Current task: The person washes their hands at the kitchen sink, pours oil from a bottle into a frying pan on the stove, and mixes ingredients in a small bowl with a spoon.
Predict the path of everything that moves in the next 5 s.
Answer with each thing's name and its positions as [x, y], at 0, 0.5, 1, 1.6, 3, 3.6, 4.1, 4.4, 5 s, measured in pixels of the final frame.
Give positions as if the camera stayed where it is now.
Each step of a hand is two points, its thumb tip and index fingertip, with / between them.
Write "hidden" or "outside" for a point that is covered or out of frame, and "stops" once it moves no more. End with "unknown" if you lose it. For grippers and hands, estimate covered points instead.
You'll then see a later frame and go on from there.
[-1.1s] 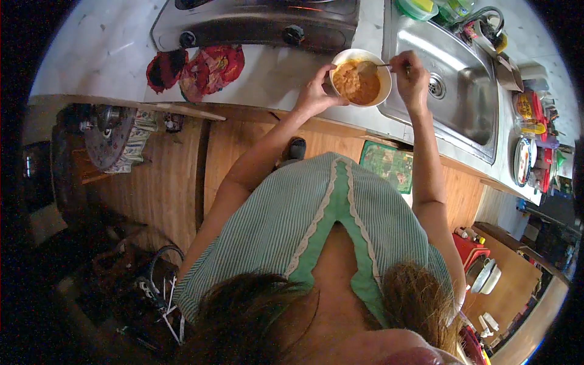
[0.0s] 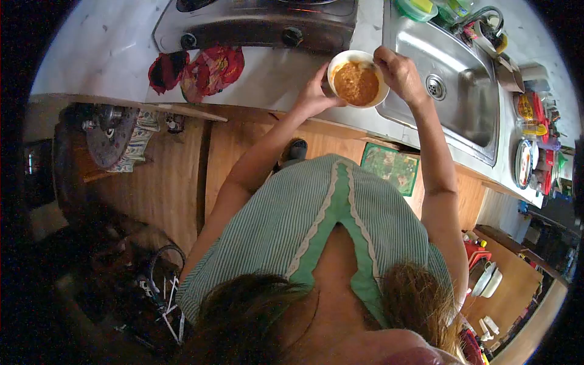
white bowl of orange mixture: [358, 79] [358, 79] [358, 79] [360, 82] [290, 41] [321, 51] [312, 45] [305, 39] [299, 36]
metal spoon: [373, 63] [380, 71] [372, 86] [394, 75] [315, 32] [352, 49] [356, 36] [338, 43] [342, 20]
left hand: [345, 103]/[328, 62] [346, 99]/[332, 63] [342, 85]/[343, 70] [335, 91]/[342, 68] [258, 58]/[256, 30] [297, 67]/[279, 40] [285, 57]/[271, 32] [276, 50]/[268, 29] [270, 47]/[264, 25]
right hand: [379, 61]/[380, 58] [394, 69]/[396, 68] [391, 87]/[393, 87] [415, 85]/[415, 83] [364, 22]/[381, 23] [390, 39]/[402, 41] [388, 36]/[399, 39] [374, 34]/[387, 38] [375, 27]/[391, 33]

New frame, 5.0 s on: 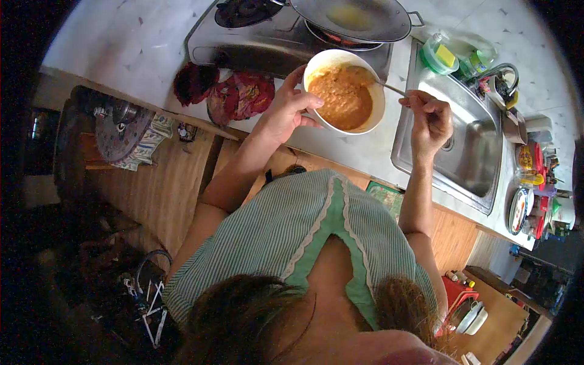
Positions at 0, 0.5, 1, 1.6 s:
right hand: [414, 98]/[426, 107] [423, 98]/[435, 107] [410, 95]/[422, 103] [422, 89]/[434, 95]

